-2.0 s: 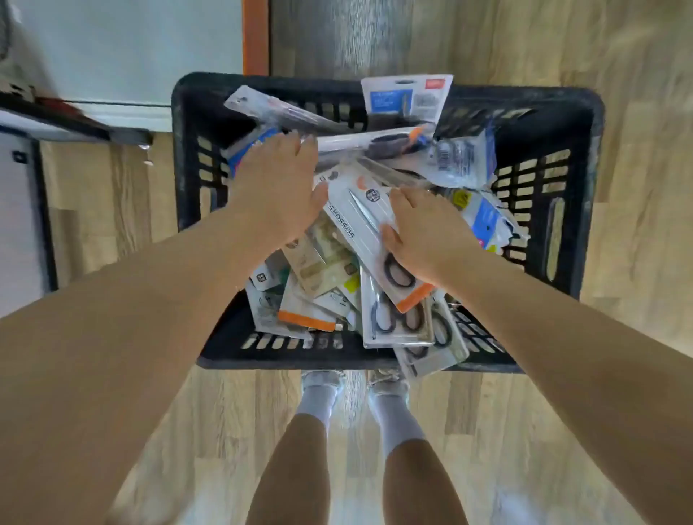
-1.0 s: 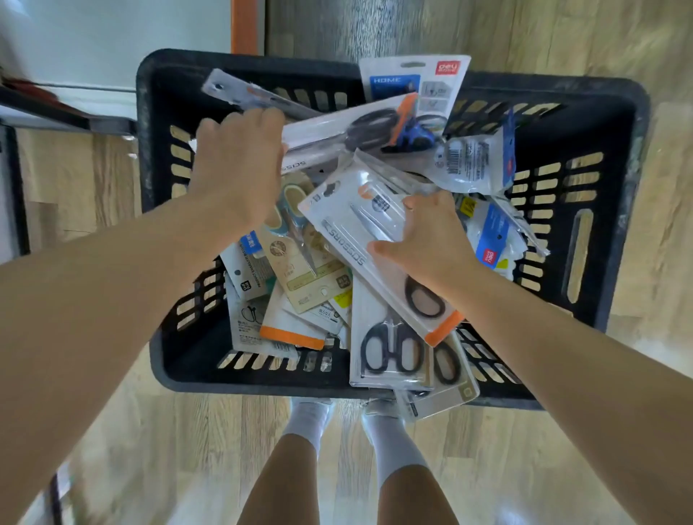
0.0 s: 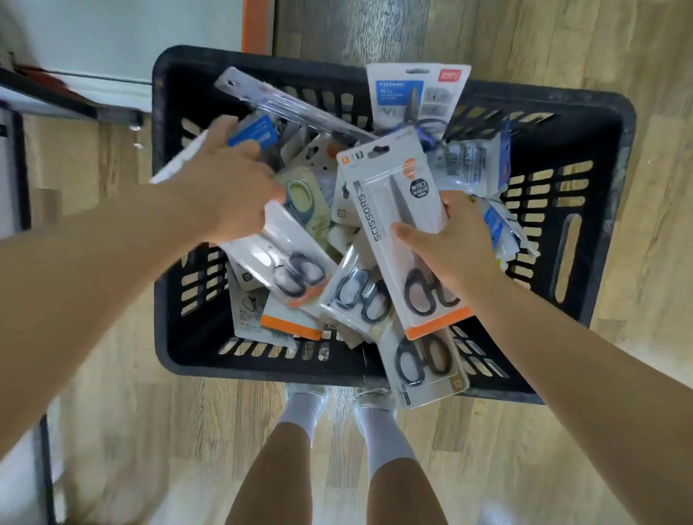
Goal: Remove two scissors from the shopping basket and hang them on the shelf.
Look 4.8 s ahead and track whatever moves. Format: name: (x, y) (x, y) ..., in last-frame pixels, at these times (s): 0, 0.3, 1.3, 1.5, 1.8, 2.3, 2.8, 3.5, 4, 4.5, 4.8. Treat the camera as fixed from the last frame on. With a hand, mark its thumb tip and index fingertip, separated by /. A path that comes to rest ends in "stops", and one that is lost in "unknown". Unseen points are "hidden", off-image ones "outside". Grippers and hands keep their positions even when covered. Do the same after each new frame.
scissors in white and orange pack: (403, 233) (396, 225) (358, 222) (349, 219) (283, 86) hidden hidden hidden hidden hidden hidden
scissors in white and orange pack: (254, 225) (277, 227) (267, 244) (246, 237) (74, 176) hidden hidden hidden hidden hidden hidden
left hand: (257, 197)/(279, 195) (295, 234)/(298, 175) (260, 239)/(262, 243) (243, 235)/(247, 238) (72, 171)/(91, 172) unknown
right hand: (393, 219)/(417, 204) (389, 214)/(422, 193) (369, 193)/(364, 201) (360, 189)/(356, 200) outside/(323, 47) unknown

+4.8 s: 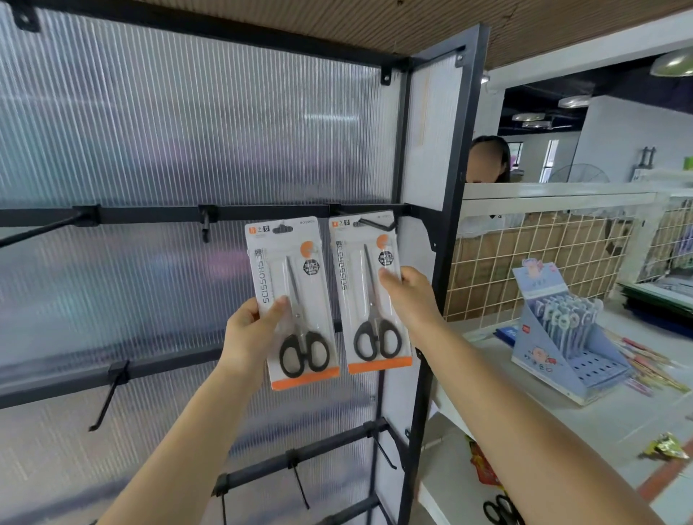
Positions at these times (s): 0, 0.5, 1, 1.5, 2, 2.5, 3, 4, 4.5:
scissors in white and orange pack: (370, 292) (346, 270) (328, 264) stops
scissors in white and orange pack: (292, 303) (295, 301) (330, 318) (395, 319) (401, 312) (375, 291) (351, 268) (352, 256) (352, 256)
left hand: (283, 297)/(287, 305) (286, 297)/(287, 304) (318, 314)/(322, 318) (376, 327)/(375, 319) (376, 340)/(379, 344) (356, 317)/(357, 323) (336, 292)/(334, 297) (382, 408)/(377, 386) outside
right hand: (384, 268)/(389, 285) (356, 255)/(352, 263) (435, 234)/(426, 241) (415, 243)/(411, 242) (412, 223)/(407, 233) (387, 222)/(382, 229) (363, 212)/(370, 229) (413, 388)/(420, 353) outside

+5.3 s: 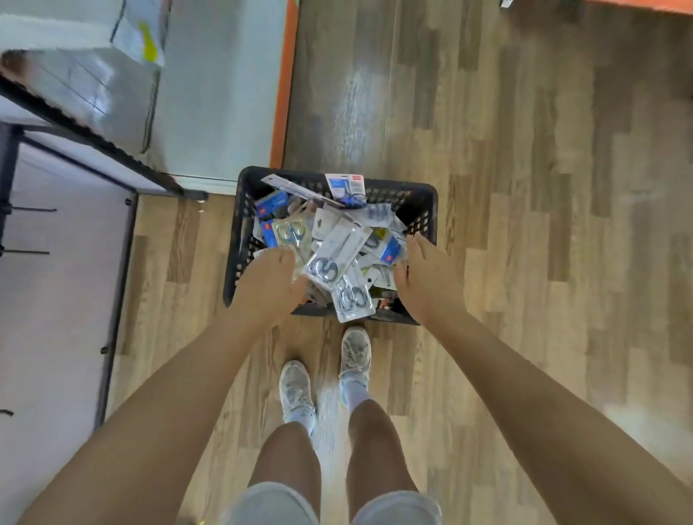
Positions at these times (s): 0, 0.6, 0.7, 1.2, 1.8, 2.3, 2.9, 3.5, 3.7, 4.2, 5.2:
scissors in white and gold pack: (350, 290) (350, 290) (347, 289) (348, 287) (336, 196) hidden hidden hidden hidden hidden hidden
scissors in white and gold pack: (338, 251) (338, 251) (335, 248) (330, 251) (259, 179) hidden hidden hidden hidden hidden hidden
left hand: (301, 274)/(290, 263) (319, 266)/(307, 270) (324, 263)/(311, 268) (327, 256)/(318, 255) (259, 207)/(260, 210) unknown
right hand: (401, 260)/(410, 232) (355, 279)/(359, 281) (349, 276)/(355, 280) (349, 266)/(351, 275) (342, 166)/(343, 177) unknown

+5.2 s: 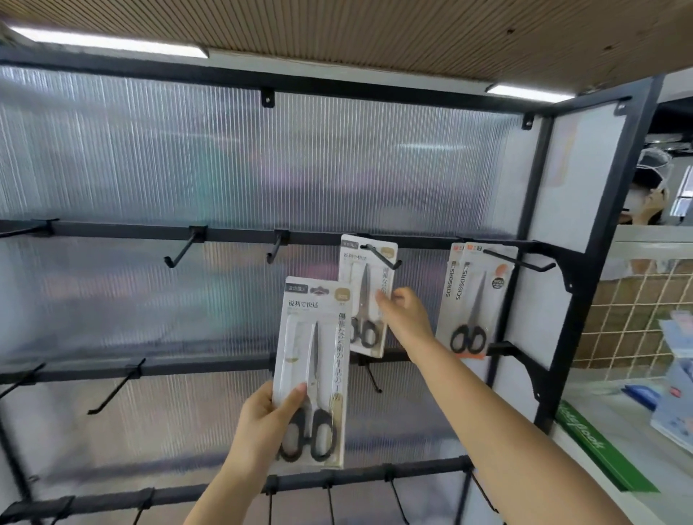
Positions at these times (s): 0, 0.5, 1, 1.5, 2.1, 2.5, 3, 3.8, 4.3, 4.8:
scissors in white and gold pack: (366, 296) (348, 296) stops
scissors in white and gold pack: (312, 373) (342, 371) (397, 360) (401, 334) (409, 339) (410, 344) (407, 346) (400, 348) (397, 348) (397, 340)
left hand: (303, 384)/(304, 397) (331, 385)/(337, 389) (363, 389)/(366, 408) (364, 365)/(370, 381) (375, 376)/(376, 391) (374, 381)/(380, 390) (368, 383)/(373, 382) (362, 375)/(362, 400) (361, 378)/(375, 395) (361, 367)/(366, 393)
right hand: (378, 290)/(383, 294) (412, 253)/(411, 263) (415, 258)/(429, 263) (427, 243)/(436, 245) (429, 250)/(439, 254) (429, 258)/(435, 256) (433, 267)/(437, 228) (429, 258)/(428, 254) (421, 253)/(416, 250) (426, 250)/(423, 251)

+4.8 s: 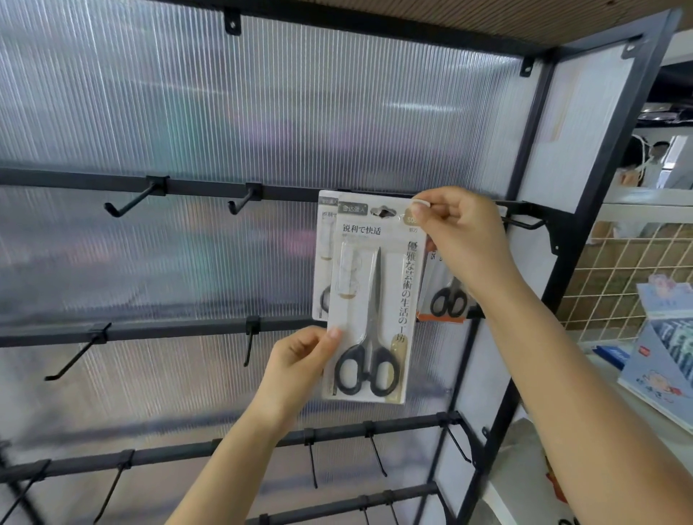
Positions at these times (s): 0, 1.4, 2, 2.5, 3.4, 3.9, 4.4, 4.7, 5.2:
scissors in white and gold pack: (375, 298) (380, 312) (350, 261) (343, 254) (334, 287) hidden hidden hidden hidden
left hand: (336, 328)/(342, 355) (341, 331)/(321, 366) (331, 298)/(333, 306) (320, 291)/(310, 292) outside outside outside outside outside
right hand: (410, 202)/(406, 202) (403, 195)/(403, 209) (375, 194)/(374, 200) (404, 224)/(402, 214) outside unknown

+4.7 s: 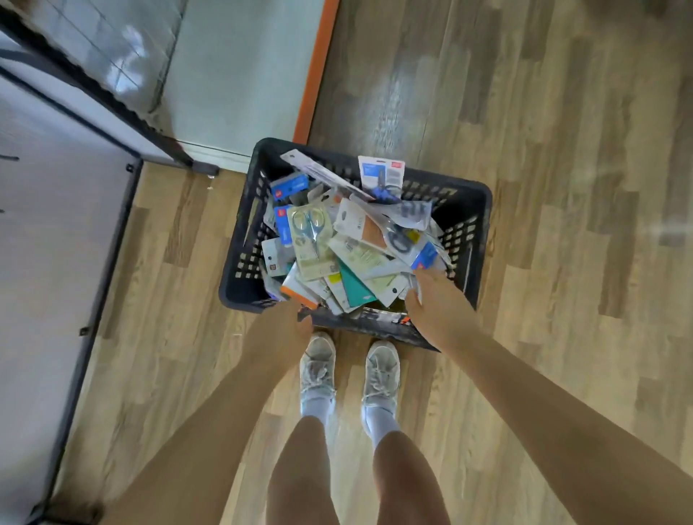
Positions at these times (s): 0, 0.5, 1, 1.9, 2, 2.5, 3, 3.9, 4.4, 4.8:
scissors in white and gold pack: (366, 227) (366, 227) (366, 227) (367, 229) (367, 231) (331, 210) (313, 248) (315, 252) (313, 250) (287, 246)
scissors in lime green pack: (368, 266) (368, 266) (368, 266) (352, 265) (353, 266) (373, 277) (387, 279) (385, 270) (387, 270) (382, 280)
left hand: (304, 313)/(300, 314) (314, 279)/(313, 286) (311, 262)/(308, 271) (330, 232)/(346, 210) (325, 239)/(344, 223) (311, 206)/(314, 206) (282, 217)/(284, 220) (299, 252)/(298, 256) (307, 256)/(302, 254) (283, 252)/(280, 248)
right hand: (411, 287)/(413, 278) (374, 285)/(384, 271) (336, 272)/(364, 249) (350, 272)/(359, 261) (355, 272)/(359, 264) (381, 264)/(380, 276) (397, 248)/(400, 255) (381, 260)/(378, 238) (379, 274)/(361, 262) (372, 270)/(379, 264)

